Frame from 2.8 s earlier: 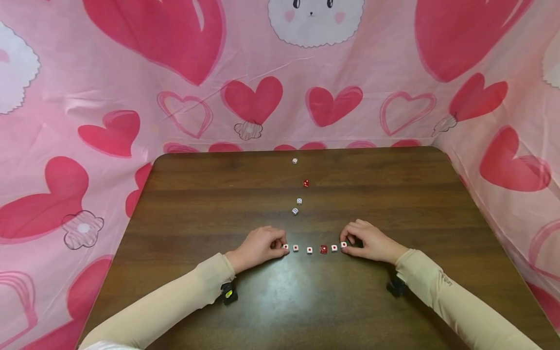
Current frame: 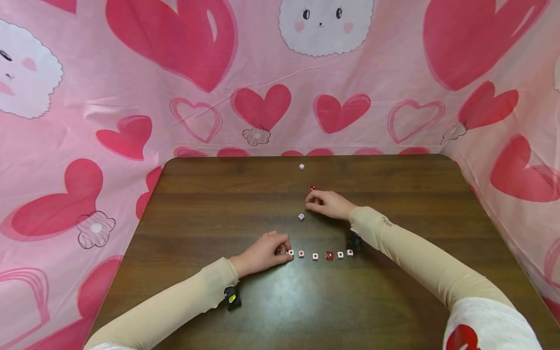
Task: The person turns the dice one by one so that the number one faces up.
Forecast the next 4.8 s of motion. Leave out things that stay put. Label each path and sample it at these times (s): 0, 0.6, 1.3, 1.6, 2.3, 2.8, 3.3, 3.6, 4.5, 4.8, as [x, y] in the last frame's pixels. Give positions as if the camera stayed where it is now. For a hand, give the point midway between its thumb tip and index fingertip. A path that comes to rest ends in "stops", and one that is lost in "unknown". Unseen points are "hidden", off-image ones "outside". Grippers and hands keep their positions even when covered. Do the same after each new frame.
white die: hidden [307, 207] [305, 207] [306, 206] [311, 204] [310, 205] [310, 205] [310, 208] [347, 232] [354, 240]
right hand: [307, 208] [308, 210] [305, 208] [305, 208] [307, 208] [308, 207] [309, 209] [310, 212] [347, 237] [356, 245]

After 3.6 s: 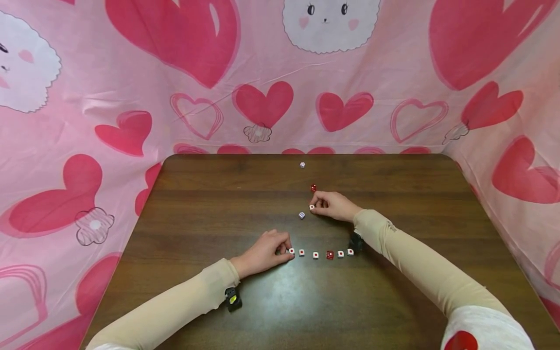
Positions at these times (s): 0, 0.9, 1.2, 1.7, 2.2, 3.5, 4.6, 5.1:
white die: [312, 207] [348, 231] [355, 240] [362, 252] stops
left hand: [291, 257] [291, 257] [292, 256] [292, 257] [292, 244] [303, 217] stops
right hand: [311, 210] [348, 236] [357, 245] [366, 258] stops

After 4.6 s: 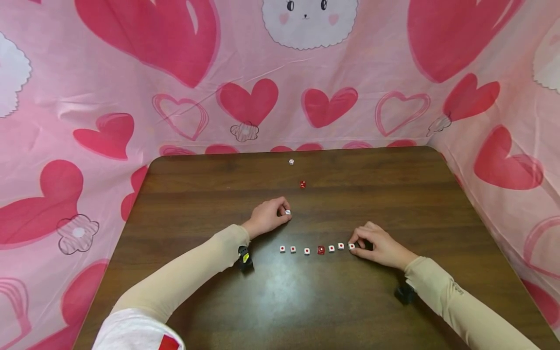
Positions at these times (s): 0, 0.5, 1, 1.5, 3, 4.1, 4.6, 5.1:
white die: [288, 212] [288, 212] [288, 212] [287, 213] [276, 234] [270, 248] stops
left hand: [290, 216] [291, 216] [290, 218] [290, 217] [275, 240] [269, 253] stops
right hand: [354, 252] [354, 252] [354, 252] [354, 252] [352, 252] [351, 240] [338, 215] [316, 194]

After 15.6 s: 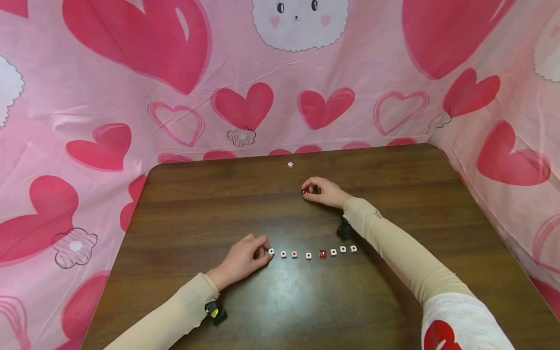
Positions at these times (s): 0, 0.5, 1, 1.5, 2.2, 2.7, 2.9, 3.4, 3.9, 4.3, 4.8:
red die: [304, 192] [305, 191] [306, 194] [315, 199] [346, 218] [359, 234] [362, 238] [362, 244] stops
left hand: [270, 257] [270, 258] [271, 258] [270, 258] [270, 258] [270, 257] [270, 257] [270, 255] [266, 212] [285, 171] [295, 172]
right hand: [304, 195] [304, 195] [305, 196] [316, 202] [348, 222] [362, 238] [365, 243] [366, 248] stops

